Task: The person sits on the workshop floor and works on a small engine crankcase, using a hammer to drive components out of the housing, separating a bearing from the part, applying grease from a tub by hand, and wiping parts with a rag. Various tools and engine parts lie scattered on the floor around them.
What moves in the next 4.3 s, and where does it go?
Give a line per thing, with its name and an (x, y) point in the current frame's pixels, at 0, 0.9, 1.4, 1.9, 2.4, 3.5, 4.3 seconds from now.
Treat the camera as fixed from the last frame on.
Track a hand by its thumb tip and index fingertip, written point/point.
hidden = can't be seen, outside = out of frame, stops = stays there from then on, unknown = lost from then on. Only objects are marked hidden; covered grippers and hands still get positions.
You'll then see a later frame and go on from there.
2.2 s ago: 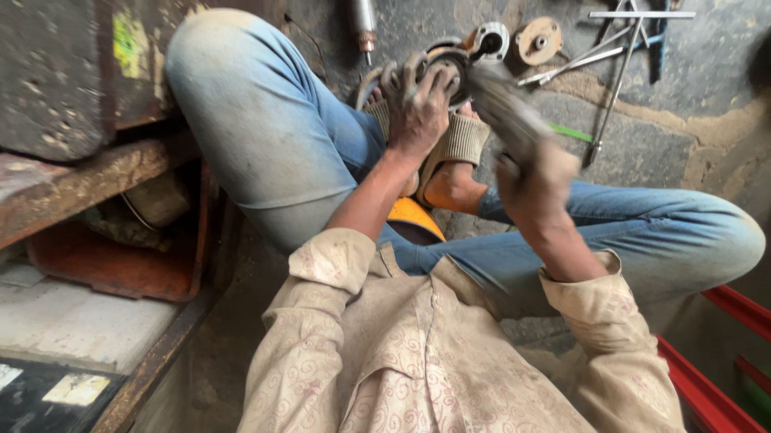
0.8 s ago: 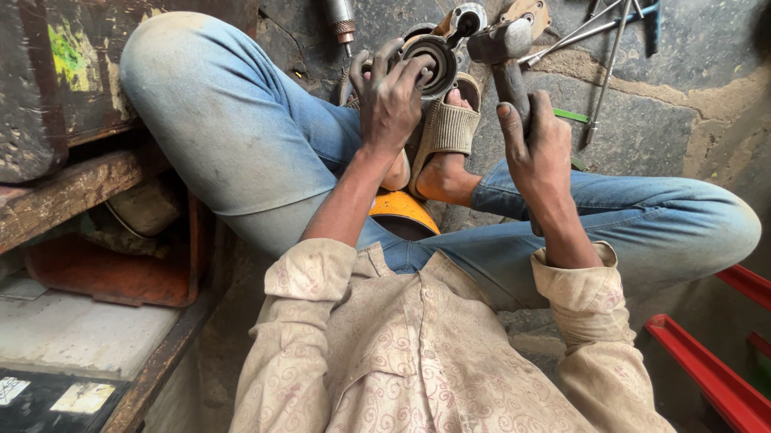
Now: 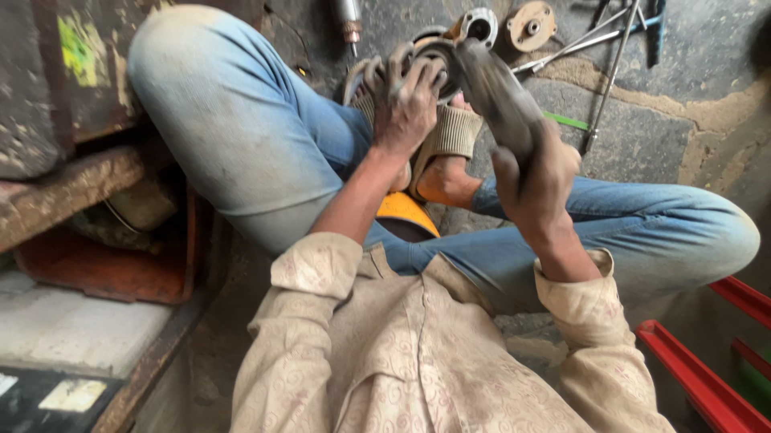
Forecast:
hammer: (500, 102) (484, 140) (475, 151) stops
steel engine valve: hidden (366, 17) (385, 44) (369, 10) (386, 51) (402, 31) (394, 36)
cast metal housing: (446, 58) (442, 63) (441, 62) (462, 13) outside (534, 29) (484, 64)
left hand: (434, 84)/(435, 63) (377, 32)/(391, 29) (392, 47)/(400, 45) (368, 12)/(387, 3) (381, 26)/(408, 23) (404, 23)/(420, 46) (407, 26)/(424, 51)
right hand: (494, 145)/(518, 119) (507, 72)/(532, 66) (495, 55)/(480, 52) (456, 46)/outside outside (587, 41)/(519, 9) (546, 32)/(467, 34)

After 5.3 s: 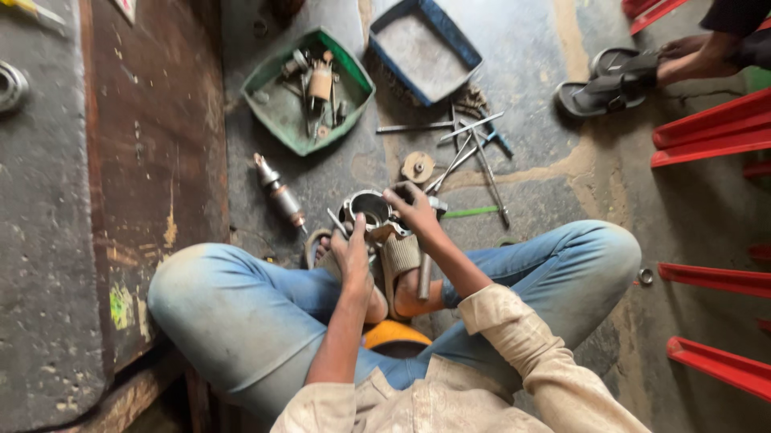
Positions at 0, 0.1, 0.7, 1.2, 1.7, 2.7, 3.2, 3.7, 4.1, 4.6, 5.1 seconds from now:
steel engine valve: (341, 227) (342, 228) (344, 237) (349, 236) (289, 236) (11, 234) stops
cast metal housing: (375, 214) (372, 214) (368, 215) (361, 214) (357, 218) (359, 215) stops
round steel bearing: (7, 87) (7, 87) (7, 87) (7, 87) hidden hidden (279, 185) (395, 233) (387, 226) (362, 212) (360, 205)
left hand: (358, 216)/(360, 224) (360, 220)/(359, 227) (362, 225)/(362, 230) (363, 223)/(365, 227) (275, 200)/(274, 188) unknown
right hand: (388, 193)/(387, 195) (382, 199)/(385, 194) (374, 197)/(375, 190) (362, 212)/(362, 191) (373, 242)/(342, 197) (364, 205)/(362, 175) (373, 209)/(371, 170) (399, 254)/(397, 215) (392, 253)/(411, 219) (396, 265)/(398, 248) (407, 249)/(418, 209)

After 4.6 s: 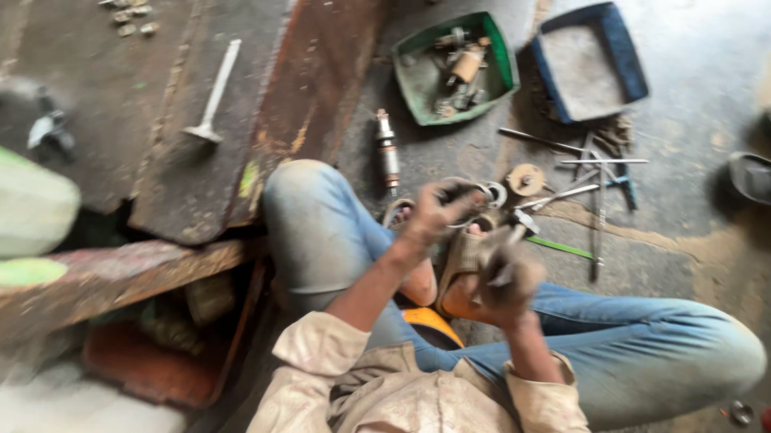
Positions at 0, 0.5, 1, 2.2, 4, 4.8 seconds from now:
round steel bearing: (464, 197) (464, 191) (455, 173) (458, 190) outside outside
left hand: (479, 197)/(481, 190) (480, 193)/(482, 186) (472, 178)/(471, 175) (467, 185)/(468, 189) outside unknown
right hand: (473, 260)/(483, 245) (492, 250)/(521, 217) (491, 247)/(504, 213) (493, 235)/(502, 242) (538, 183)/(564, 191) unknown

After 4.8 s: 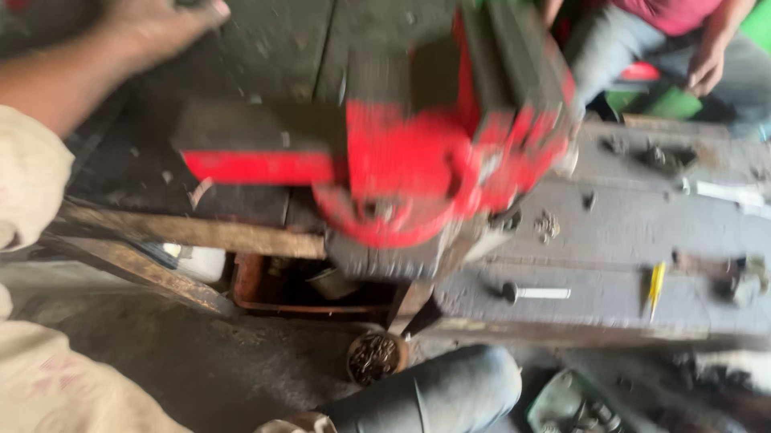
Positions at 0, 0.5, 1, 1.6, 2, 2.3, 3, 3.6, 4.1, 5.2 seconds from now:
round steel bearing: (221, 118) outside (172, 34) (171, 37) (177, 60) (182, 64) (184, 73) (173, 50) (167, 49) hidden
wide tub with cream lid: hidden hidden outside outside outside outside outside outside outside (587, 310)
orange tub lid: hidden hidden hidden hidden hidden hidden outside outside (610, 57) outside
oil bottle with red nozzle: hidden hidden hidden outside outside hidden hidden outside (669, 27) outside

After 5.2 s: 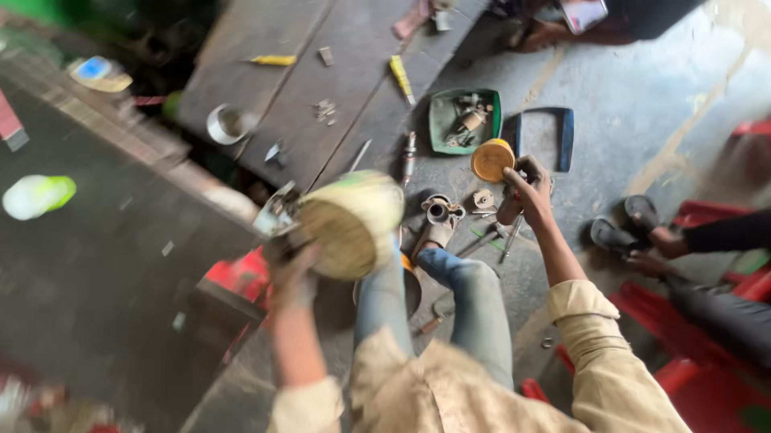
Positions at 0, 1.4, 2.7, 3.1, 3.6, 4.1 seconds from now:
round steel bearing: hidden (421, 136) (428, 173) (438, 176) (440, 186) (439, 177)
wide tub with cream lid: (349, 225) (429, 185) stops
small yellow grease tub: (493, 162) (471, 175) (471, 175) (466, 177) (465, 232) (462, 232)
orange tub lid: (492, 160) (472, 175) (472, 175) (468, 178) (466, 232) (463, 231)
oil bottle with red nozzle: (510, 209) hidden hidden hidden (484, 197) (484, 197)
left hand: (315, 249)/(289, 229) (432, 138)/(421, 132) (436, 172)/(436, 176) (436, 173)/(439, 183) (440, 184)/(442, 193) (440, 172)/(439, 182)
right hand: (505, 170)/(511, 173) (494, 172)/(500, 167) (480, 177)/(481, 157) (459, 185)/(471, 160) (456, 230)/(479, 224) (447, 227)/(482, 226)

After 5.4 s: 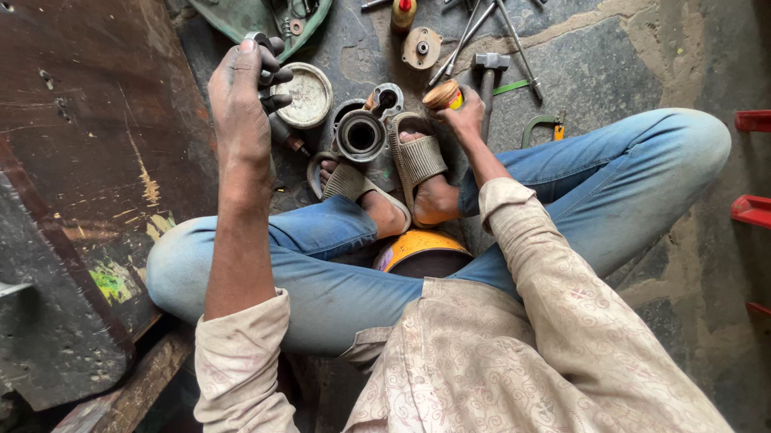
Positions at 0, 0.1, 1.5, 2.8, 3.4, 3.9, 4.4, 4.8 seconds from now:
round steel bearing: (259, 51) (259, 52) (281, 48) (297, 46) (306, 47) (344, 50) (326, 70) (308, 77)
orange tub lid: (441, 94) (437, 94) (437, 107) (506, 97) stops
left hand: (243, 41)/(277, 70) (244, 44)/(277, 72) (270, 40)/(299, 57) (272, 40)/(307, 51) (281, 35)/(313, 49) (325, 62)/(341, 54) (321, 60)/(322, 39) (317, 66)/(313, 64)
right hand: (428, 105)/(450, 79) (425, 105)/(448, 79) (430, 128)/(440, 80) (441, 131)/(448, 101) (443, 128)/(455, 108) (449, 110)/(433, 62) (445, 107)/(425, 54) (457, 105)/(451, 81)

